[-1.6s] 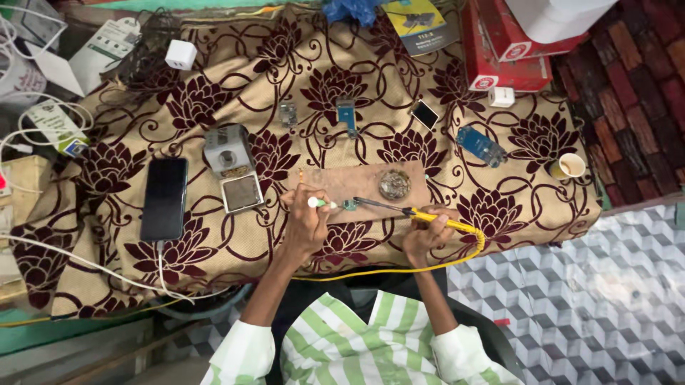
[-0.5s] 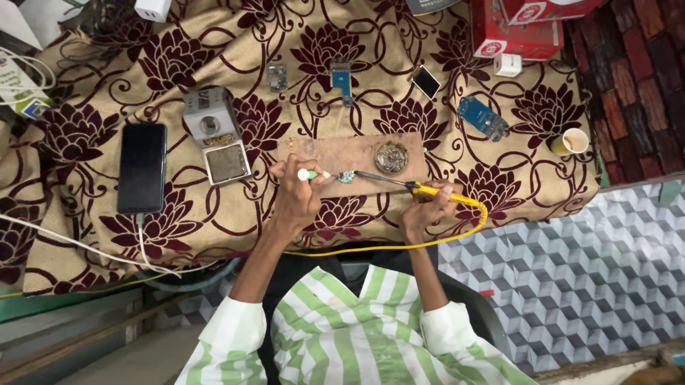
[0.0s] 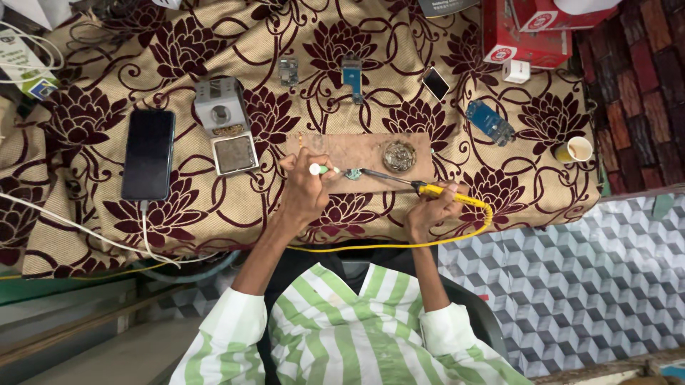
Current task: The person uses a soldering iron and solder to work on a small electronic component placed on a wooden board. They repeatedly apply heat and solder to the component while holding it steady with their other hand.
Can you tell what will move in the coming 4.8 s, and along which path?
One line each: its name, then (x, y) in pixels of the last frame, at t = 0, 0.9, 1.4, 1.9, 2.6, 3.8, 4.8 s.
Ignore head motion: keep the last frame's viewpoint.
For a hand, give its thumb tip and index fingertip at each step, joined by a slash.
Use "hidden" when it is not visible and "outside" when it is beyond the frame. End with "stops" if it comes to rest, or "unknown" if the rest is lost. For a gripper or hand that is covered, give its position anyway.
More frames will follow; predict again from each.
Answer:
yellow soldering iron: (425, 188) (447, 177) (465, 184) (442, 187) (451, 190) (452, 195) (435, 178)
right hand: (457, 186)/(445, 190) (477, 178)/(461, 180) (500, 186)/(477, 187) (475, 186)/(451, 186) (489, 194)/(468, 189) (489, 194)/(469, 192) (471, 181)/(450, 179)

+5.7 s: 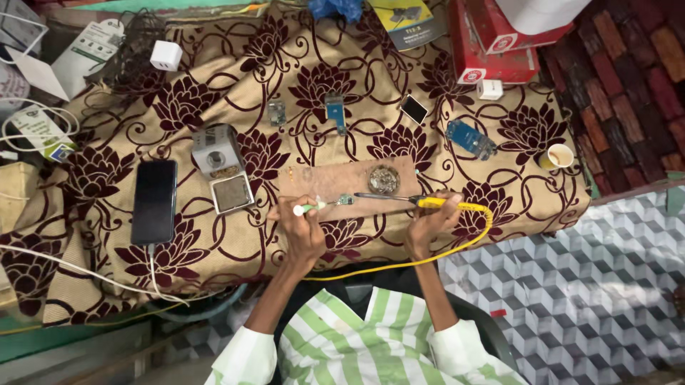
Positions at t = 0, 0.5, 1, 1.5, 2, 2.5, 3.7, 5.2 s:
green and white screwdriver: (310, 207) (310, 208) (314, 210) (316, 212) (317, 222) (320, 219) (322, 216) (311, 209)
left hand: (309, 211)/(312, 210) (313, 207)/(312, 204) (316, 208)/(317, 210) (315, 212)/(319, 208) (320, 222)/(322, 220) (324, 219)/(322, 214) (324, 217)/(323, 215) (313, 212)/(314, 206)
right hand: (461, 199)/(440, 199) (459, 201)/(440, 200) (447, 195)/(432, 202) (443, 193)/(430, 204) (448, 198)/(434, 202) (454, 199)/(439, 205) stops

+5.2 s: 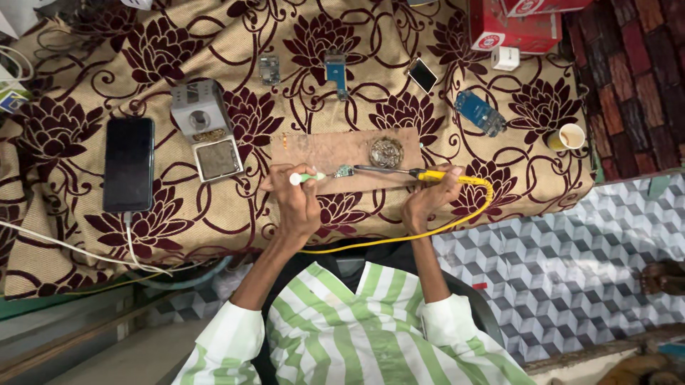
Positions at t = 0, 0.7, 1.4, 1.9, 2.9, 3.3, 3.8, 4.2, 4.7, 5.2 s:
yellow soldering iron: (424, 174) (421, 171) (418, 171) (418, 170) (422, 173) (420, 163) (404, 157) (398, 154) (386, 159) (454, 183)
green and white screwdriver: (307, 178) (322, 182) (321, 183) (320, 182) (320, 179) (321, 174) (321, 176) (320, 174) (315, 176) (321, 179)
left hand: (310, 182)/(311, 174) (326, 181)/(325, 176) (323, 184)/(324, 182) (325, 181)/(324, 182) (323, 181)/(323, 175) (321, 183)/(325, 175) (322, 177)/(325, 172) (319, 181)/(324, 171) (317, 181)/(318, 173) (326, 180)/(325, 174)
right hand: (461, 172)/(442, 174) (455, 165)/(437, 169) (451, 163)/(433, 169) (452, 164)/(433, 171) (453, 165)/(439, 172) (450, 154)/(435, 161) (428, 143)/(423, 152) (416, 139)/(412, 145) (390, 155)/(396, 155) (485, 191)/(473, 184)

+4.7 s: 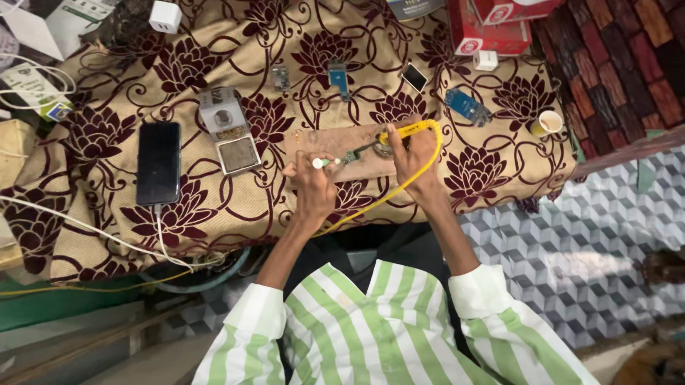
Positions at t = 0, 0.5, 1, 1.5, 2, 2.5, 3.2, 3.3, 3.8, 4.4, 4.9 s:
yellow soldering iron: (390, 136) (452, 158) (441, 150) (435, 147) (438, 161) (451, 162) (456, 160) (452, 160) (433, 172) (426, 169) (425, 163)
right hand: (393, 131)/(398, 133) (480, 160)/(468, 158) (461, 148)/(454, 151) (459, 146)/(449, 151) (467, 157)/(449, 165) (482, 165)/(459, 167) (489, 163)/(468, 161) (486, 158)/(463, 162) (458, 185)/(455, 176) (459, 172)/(445, 169) (456, 166)/(444, 165)

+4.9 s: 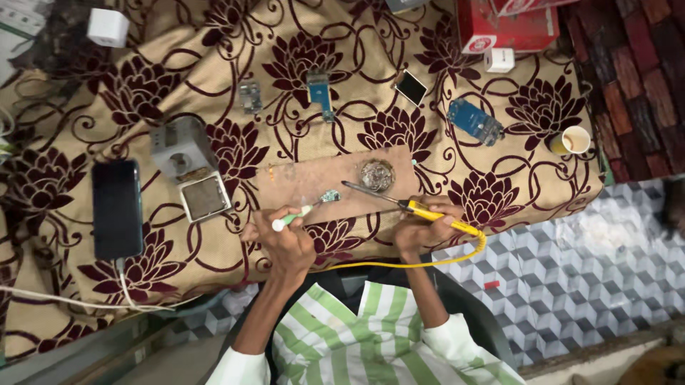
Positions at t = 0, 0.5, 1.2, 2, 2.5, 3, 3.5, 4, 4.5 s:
yellow soldering iron: (415, 207) (413, 211) (406, 212) (448, 200) (436, 198) (437, 204) (411, 206) (409, 204) (425, 202)
left hand: (294, 221)/(293, 215) (291, 220)/(291, 217) (295, 223)/(299, 218) (302, 229)/(305, 221) (301, 230)/(305, 222) (295, 225)/(294, 216) (300, 222)/(298, 217) stops
right hand: (451, 217)/(438, 208) (451, 221)/(437, 211) (441, 215)/(429, 212) (486, 213)/(467, 206) (470, 197)/(454, 196) (477, 205)/(452, 202) (450, 203)/(430, 202) (446, 202)/(428, 202) (463, 206)/(439, 200)

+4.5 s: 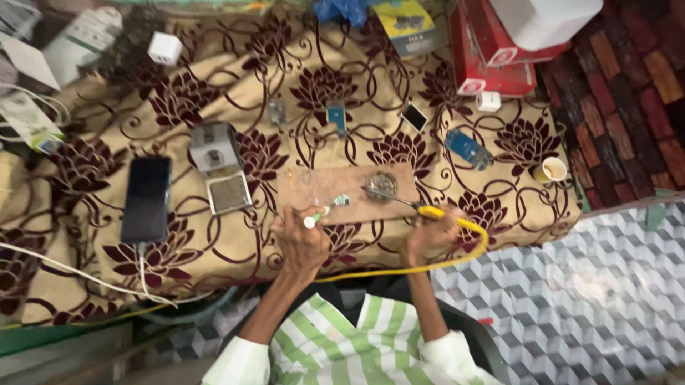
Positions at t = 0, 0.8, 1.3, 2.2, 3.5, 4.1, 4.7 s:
yellow soldering iron: (426, 211) (431, 202) (411, 206) (412, 207) (418, 210) (414, 207) (386, 199)
right hand: (459, 213)/(438, 209) (463, 200)/(448, 202) (441, 205)/(427, 204) (443, 204)/(429, 207) (447, 206)/(434, 210) (444, 203)/(430, 207) (397, 190)/(399, 200)

